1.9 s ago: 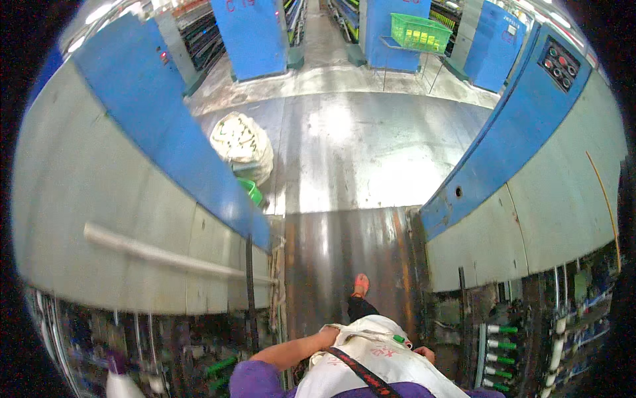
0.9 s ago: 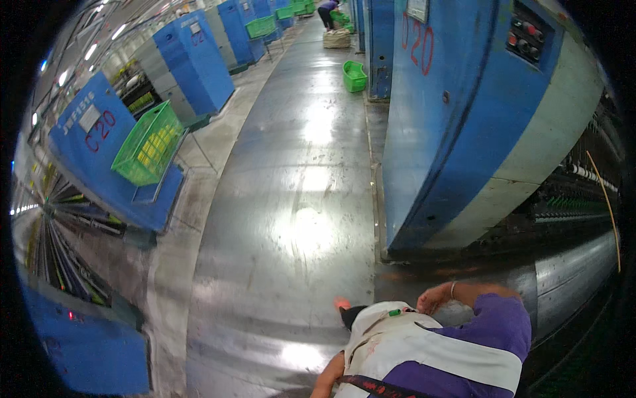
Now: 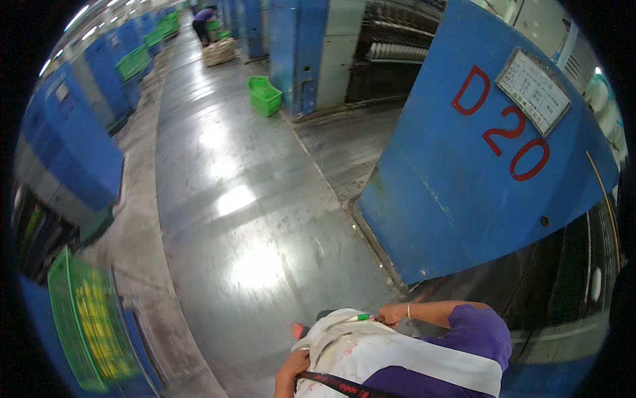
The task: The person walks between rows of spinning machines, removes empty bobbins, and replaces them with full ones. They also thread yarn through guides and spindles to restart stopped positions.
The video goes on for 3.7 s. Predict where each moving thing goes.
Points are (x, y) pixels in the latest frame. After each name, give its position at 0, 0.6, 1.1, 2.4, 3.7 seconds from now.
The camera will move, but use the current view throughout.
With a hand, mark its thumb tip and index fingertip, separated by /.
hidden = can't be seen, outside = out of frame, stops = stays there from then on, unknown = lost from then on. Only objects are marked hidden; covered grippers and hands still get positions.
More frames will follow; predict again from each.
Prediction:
left hand: (311, 356)/(310, 355) (226, 218)/(227, 227) (212, 158)/(213, 165) (204, 71)/(209, 72) (203, 45)/(205, 47)
right hand: (385, 323)/(389, 326) (302, 236)/(302, 237) (256, 174)/(257, 175) (252, 88)/(254, 87) (235, 63)/(235, 64)

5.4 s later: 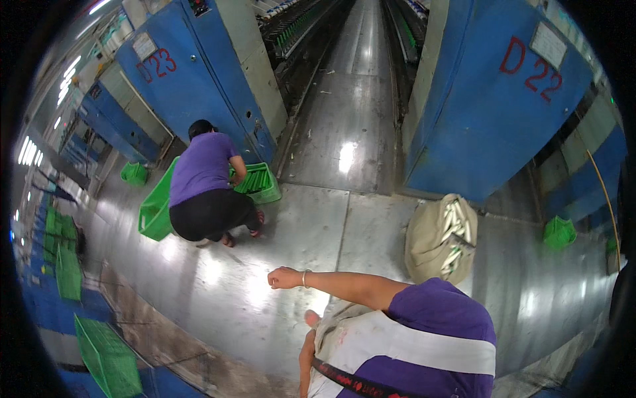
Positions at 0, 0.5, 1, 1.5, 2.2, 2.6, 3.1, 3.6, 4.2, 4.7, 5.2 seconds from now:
left hand: (317, 338)/(319, 331) (296, 297)/(303, 293) (342, 154)/(346, 150) (320, 86)/(322, 85) (314, 84)/(314, 86) (334, 43)/(334, 44) (336, 37)/(335, 38) (338, 22)/(337, 22) (344, 18)/(344, 18) (349, 3)/(349, 3) (356, 7)/(356, 7)
right hand: (274, 286)/(274, 284) (408, 280)/(410, 280) (377, 191)/(377, 193) (381, 132)/(382, 133) (375, 66)/(376, 66) (375, 55)/(375, 55) (379, 39)/(380, 39) (370, 24)/(370, 25) (375, 14)/(375, 14) outside outside

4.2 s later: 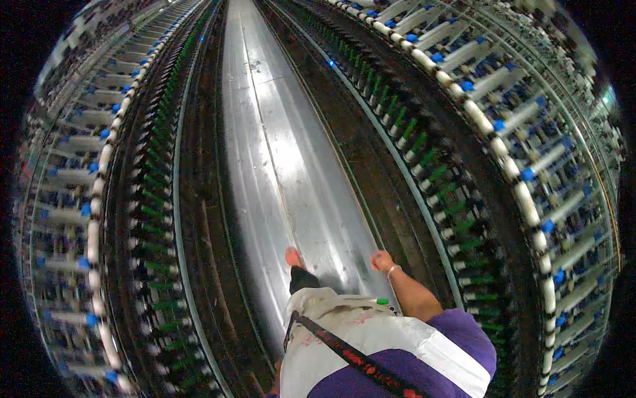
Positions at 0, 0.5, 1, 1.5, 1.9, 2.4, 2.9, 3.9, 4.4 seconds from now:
large white roving bobbin with purple core: outside outside outside outside outside outside outside (370, 2) hidden
left hand: (282, 346)/(283, 345) (227, 166)/(227, 168) (249, 141)/(250, 143) (297, 27)/(300, 25) outside outside outside (371, 1)/outside (293, 21)/(295, 18)
right hand: (372, 258)/(372, 263) (348, 101)/(350, 100) outside (399, 6)/(401, 7) outside (367, 17)/(370, 15) (369, 16)/(375, 17) (347, 21)/(352, 20) (290, 34)/(290, 34)

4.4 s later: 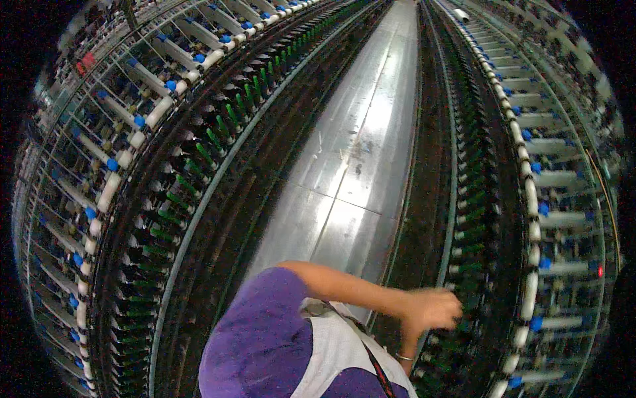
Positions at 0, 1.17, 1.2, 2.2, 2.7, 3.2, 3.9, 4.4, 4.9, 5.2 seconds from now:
left hand: (428, 328)/(438, 322) (240, 6)/(233, 4) (235, 7)/(229, 5) (217, 18)/(218, 11) (260, 1)/(254, 1) (336, 14)/(333, 12) (382, 15)/(383, 15) outside outside outside
right hand: (409, 305)/(411, 300) (344, 63)/(341, 62) (345, 62)/(343, 61) (241, 38)/(239, 39) (287, 43)/(281, 43) (366, 38)/(361, 37) (414, 44)/(415, 45) (401, 26)/(402, 27) outside outside

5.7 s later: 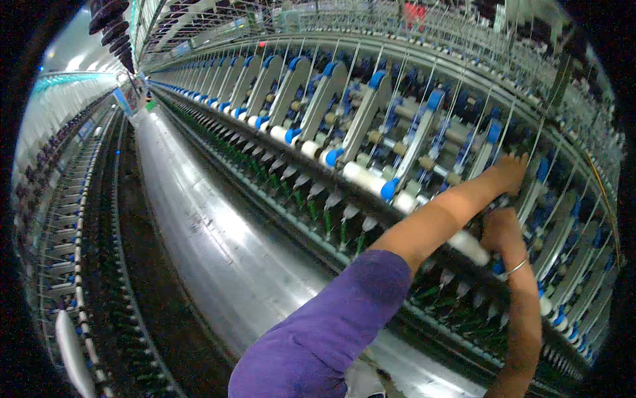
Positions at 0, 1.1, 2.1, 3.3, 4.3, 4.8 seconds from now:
left hand: (514, 185)/(523, 153) (242, 336)/(245, 332) (180, 253)/(182, 252) (144, 162)/(144, 163) (120, 137)/(118, 138) (96, 137)/(92, 143)
right hand: (490, 237)/(494, 229) (373, 241)/(376, 227) (218, 204)/(219, 204) (176, 144)/(176, 145) (159, 131)/(160, 131) (101, 131)/(98, 129)

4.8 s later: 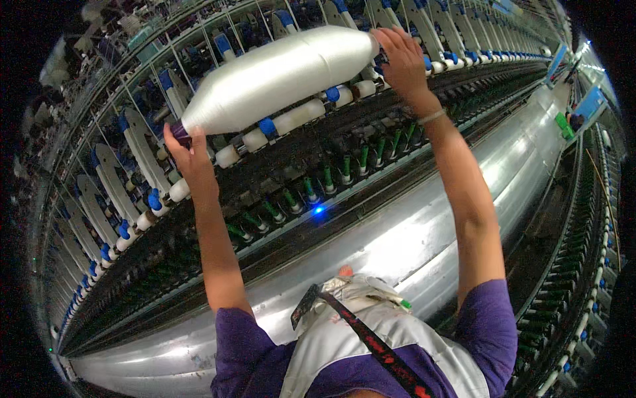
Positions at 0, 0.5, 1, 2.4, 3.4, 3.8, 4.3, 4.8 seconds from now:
large white roving bobbin with purple core: (281, 79) (369, 42) (381, 52) hidden (412, 47) stops
green spindle tube with white yarn: (309, 188) (309, 188) (309, 188) (317, 245) (349, 291) (370, 275) (255, 329) (231, 327)
left hand: (197, 125)/(169, 124) (232, 82)/(227, 65) (270, 64)/(265, 53) (300, 252)/(288, 243) (317, 288)/(323, 289) (373, 282)/(365, 270) (247, 322)/(245, 319) (229, 315)/(224, 313)
right hand: (385, 52)/(375, 28) (438, 38)/(439, 20) (447, 39)/(445, 22) (357, 232)/(354, 224) (369, 255)/(371, 258) (380, 177)/(379, 179) (357, 240)/(360, 239) (340, 227)/(340, 226)

